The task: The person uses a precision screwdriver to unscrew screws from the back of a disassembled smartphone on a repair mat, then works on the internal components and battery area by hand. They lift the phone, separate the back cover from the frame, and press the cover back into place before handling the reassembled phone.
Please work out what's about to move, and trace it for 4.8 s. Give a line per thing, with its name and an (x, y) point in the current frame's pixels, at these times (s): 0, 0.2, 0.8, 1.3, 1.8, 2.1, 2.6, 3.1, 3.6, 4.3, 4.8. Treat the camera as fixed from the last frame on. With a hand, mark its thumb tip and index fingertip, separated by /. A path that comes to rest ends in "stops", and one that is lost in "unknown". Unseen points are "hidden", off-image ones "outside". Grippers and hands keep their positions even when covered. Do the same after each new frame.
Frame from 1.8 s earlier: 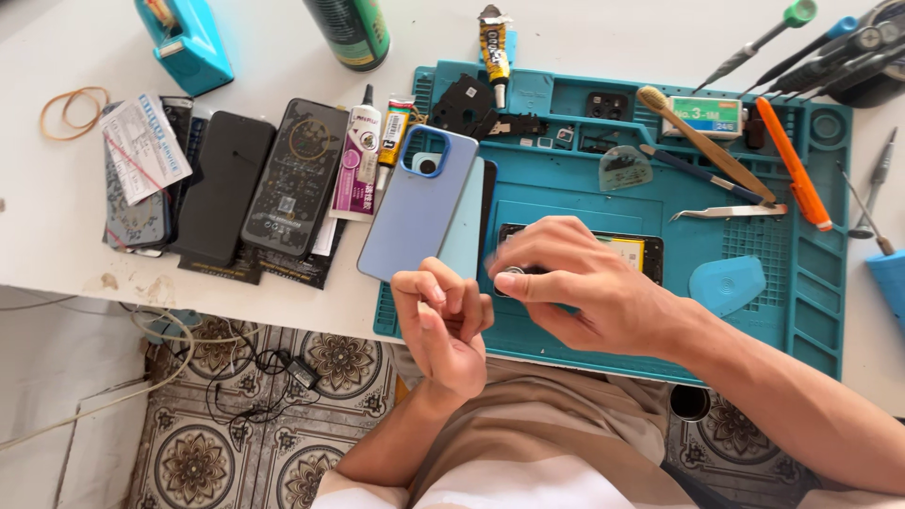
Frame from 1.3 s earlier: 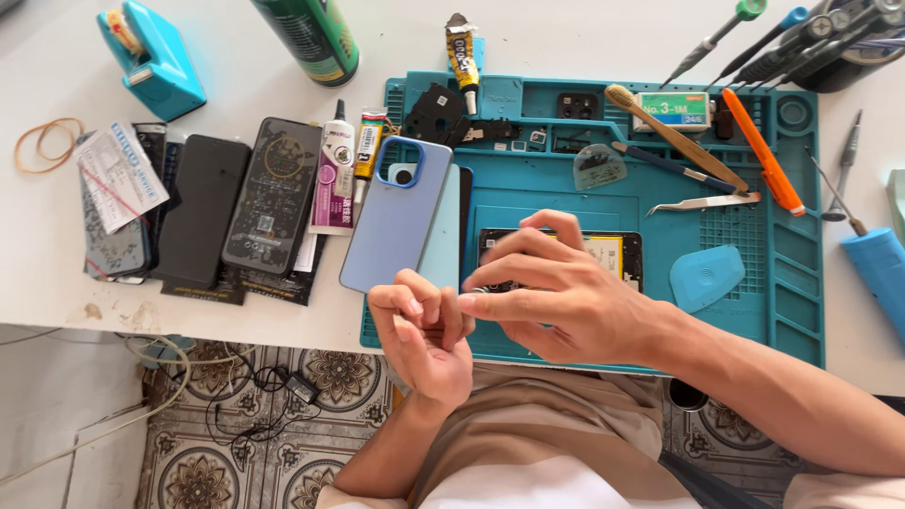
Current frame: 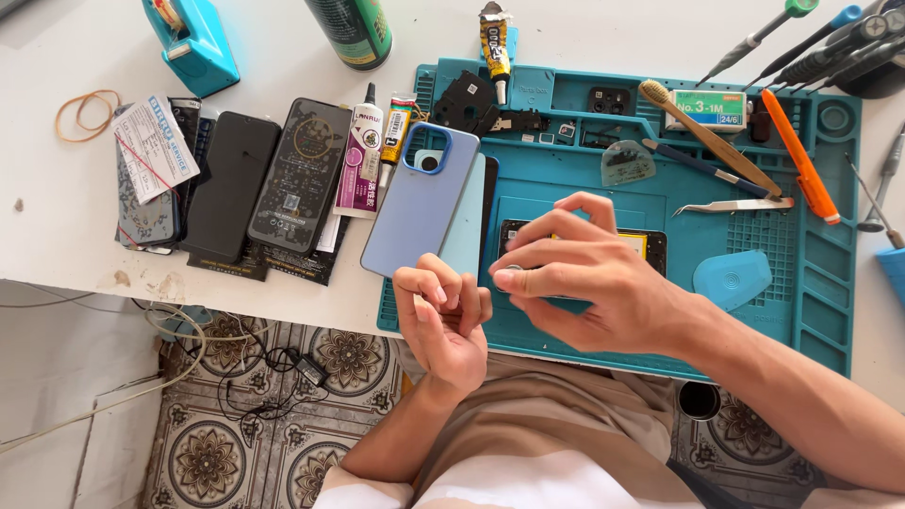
dark grey precision screwdriver: (511, 269) (520, 261) (507, 259) (509, 273) (507, 270) (508, 263) (508, 271) (510, 265) (634, 148) (599, 202) (599, 204)
left hand: (418, 301)/(438, 296) (416, 299)/(437, 297) (420, 299)/(440, 296) (419, 298)/(442, 294) (421, 299)/(446, 295) (422, 297)/(446, 296) (424, 297)/(449, 297) (426, 297)/(449, 298) (426, 298)/(447, 298) (563, 280)/(556, 254) (557, 277)/(550, 265)
right hand: (520, 303)/(500, 288) (526, 304)/(500, 277) (516, 303)/(493, 282) (508, 302)/(490, 291) (505, 305)/(483, 289) (516, 306)/(490, 284) (519, 299)/(494, 286) (526, 288)/(503, 274) (640, 161)/(636, 114) (610, 217)/(626, 150) (606, 229)/(627, 166)

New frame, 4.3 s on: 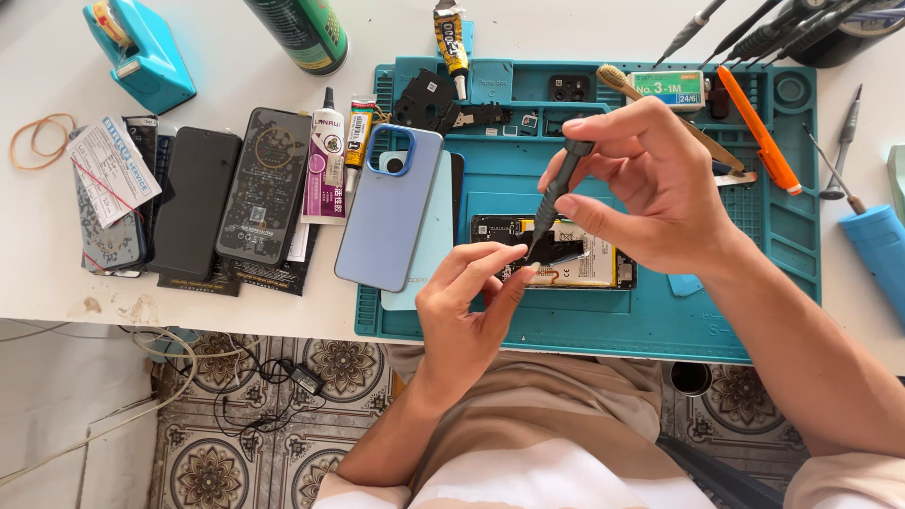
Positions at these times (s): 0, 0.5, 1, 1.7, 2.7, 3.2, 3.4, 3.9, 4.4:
dark grey precision screwdriver: (556, 191) (555, 194) (555, 202) (553, 213) (518, 208) (514, 210) (514, 210) (535, 200) (549, 198)
left hand: (531, 271)/(522, 246) (525, 269)/(517, 257) (522, 268)/(514, 259) (522, 269)/(512, 259) (395, 301)/(440, 232) (394, 301)/(445, 237) (392, 302)/(446, 239) (504, 270)/(488, 238) (524, 269)/(517, 259)
right hand: (568, 205)/(577, 137) (565, 217)/(577, 154) (566, 228)/(578, 168) (567, 236)/(583, 176) (525, 224)/(517, 181) (522, 224)/(511, 183) (522, 225)/(511, 184) (548, 205)/(561, 146) (563, 208)/(581, 142)

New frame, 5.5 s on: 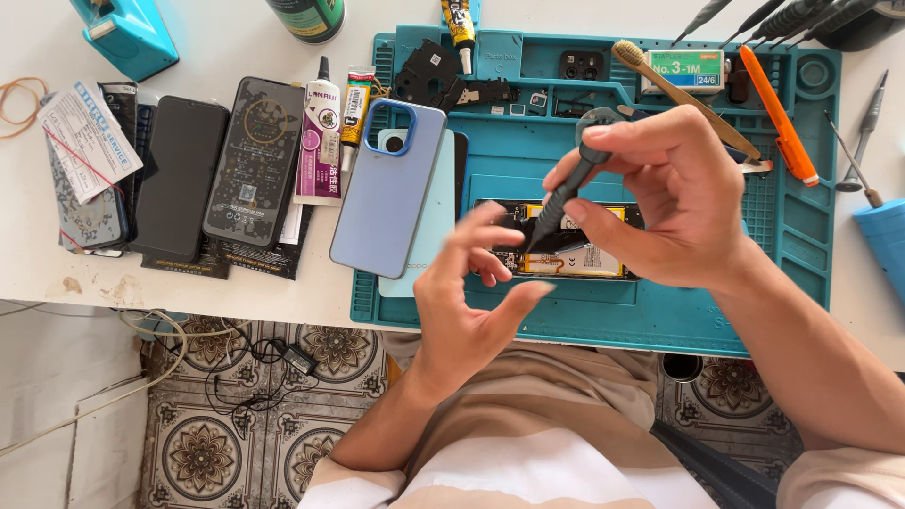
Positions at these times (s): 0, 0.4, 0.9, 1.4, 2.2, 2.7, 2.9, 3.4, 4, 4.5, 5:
dark grey precision screwdriver: (563, 195) (523, 209) (528, 213) (532, 219) (526, 215) (523, 231) (528, 230) (534, 221) (567, 236) (537, 223) hidden
left hand: (534, 280)/(496, 222) (437, 288)/(452, 214) (422, 293)/(459, 224) (412, 299)/(460, 240) (408, 326)/(459, 301) (410, 322)/(463, 305) (410, 322)/(464, 304) (410, 319)/(461, 306) (417, 318)/(467, 303) (428, 307)/(479, 298) (427, 309)/(475, 302)
right hand: (569, 210)/(593, 146) (529, 219)/(526, 181) (529, 256)/(519, 224) (535, 256)/(522, 241) (529, 266)/(516, 230) (541, 264)/(517, 221) (539, 260)/(520, 218) (543, 262)/(528, 214) (525, 240)/(536, 211) (524, 248)/(524, 207) (517, 252)/(542, 220)

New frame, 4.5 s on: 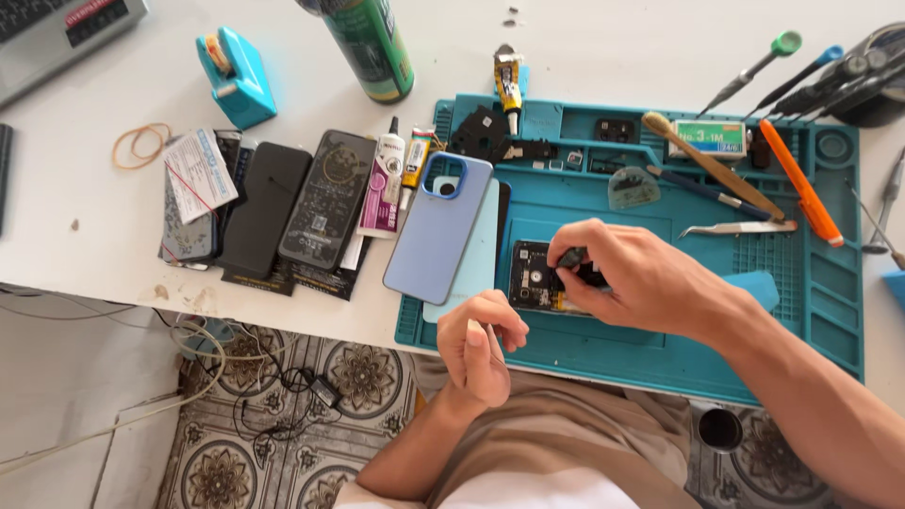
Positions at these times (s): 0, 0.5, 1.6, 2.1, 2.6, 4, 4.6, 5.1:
dark grey precision screwdriver: (571, 260) hidden (628, 181) hidden hidden (603, 242) (666, 192) (656, 268)
disassembled smartphone with exposed battery: (583, 280) (583, 280) (583, 280) (581, 283) (585, 284) (561, 241) (599, 186) (768, 159)
left hand: (470, 326)/(514, 326) (469, 328)/(511, 329) (457, 331)/(499, 332) (463, 328)/(504, 329) (470, 327)/(508, 331) (548, 297)/(522, 237) (553, 294)/(488, 227) (467, 250)/(410, 203)
right hand: (558, 283)/(560, 245) (551, 286)/(575, 259) (621, 218)/(628, 166) (596, 336)/(614, 253) (601, 323)/(613, 248) (594, 267)/(546, 255) (625, 189)/(627, 217) (756, 149)/(676, 178)

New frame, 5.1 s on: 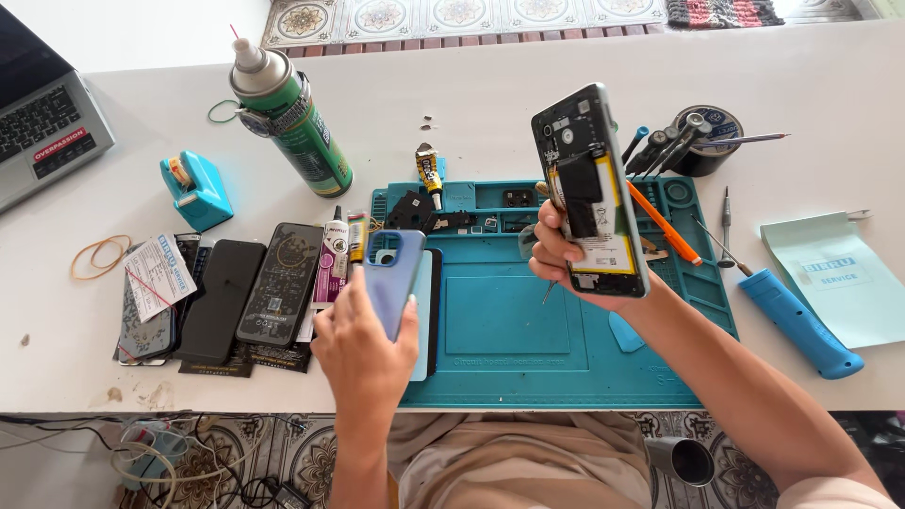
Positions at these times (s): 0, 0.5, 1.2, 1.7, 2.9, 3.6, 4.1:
dark grey precision screwdriver: (550, 287) (552, 281) (528, 261) hidden hidden hidden hidden
disassembled smartphone with exposed battery: (590, 192) (574, 198) (485, 290) (471, 292) (543, 175) (538, 184) (518, 188)
periwinkle blue phone case: (389, 280) (448, 292) (462, 283) (454, 290) (489, 293) stops
light blue phone back cover: (420, 311) (420, 311) (420, 311) (420, 311) (420, 311) (411, 316) (351, 288)
left hand: (410, 304)/(355, 270) (433, 310)/(445, 274) (457, 309)/(445, 272) (441, 306)/(436, 269) (489, 332)/(433, 281) (437, 329)/(356, 286) (360, 308)/(347, 297)
right hand: (593, 189)/(548, 217) (592, 198)/(517, 215) (496, 255)/(496, 276) (487, 385)/(482, 248) (633, 205)/(526, 191) (640, 204)/(528, 193) (600, 212)/(510, 199)

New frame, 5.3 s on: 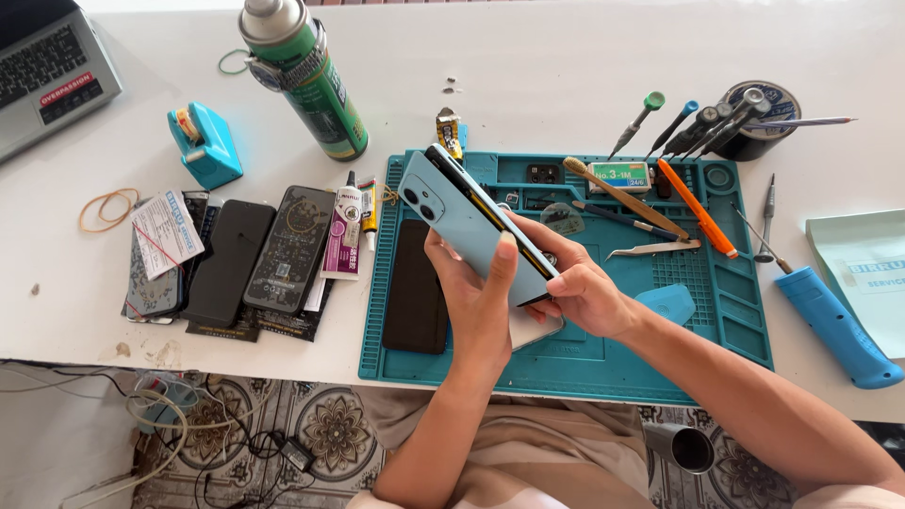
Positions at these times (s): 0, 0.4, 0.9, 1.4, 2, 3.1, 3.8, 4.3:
dark grey precision screwdriver: hidden hidden hidden (546, 233) (560, 207) (597, 254) stops
disassembled smartphone with exposed battery: (498, 219) (481, 238) (487, 236) (473, 235) (476, 282) (462, 282) (473, 275) (464, 270)
light blue phone back cover: (470, 230) (459, 254) (469, 242) (469, 251) (475, 283) (460, 280) (470, 271) (462, 267)
left hand: (493, 243)/(459, 212) (471, 245)/(461, 216) (479, 247)/(459, 217) (423, 259)/(424, 233) (443, 296)/(445, 275) (450, 310)/(442, 280) (456, 306)/(461, 272) (454, 296)/(444, 257)
right hand: (557, 287)/(498, 215) (544, 313)/(489, 231) (514, 303)/(492, 240) (523, 262)/(508, 224) (540, 233)/(545, 197) (479, 331)/(481, 231) (480, 317)/(506, 246) (493, 308)/(499, 232)

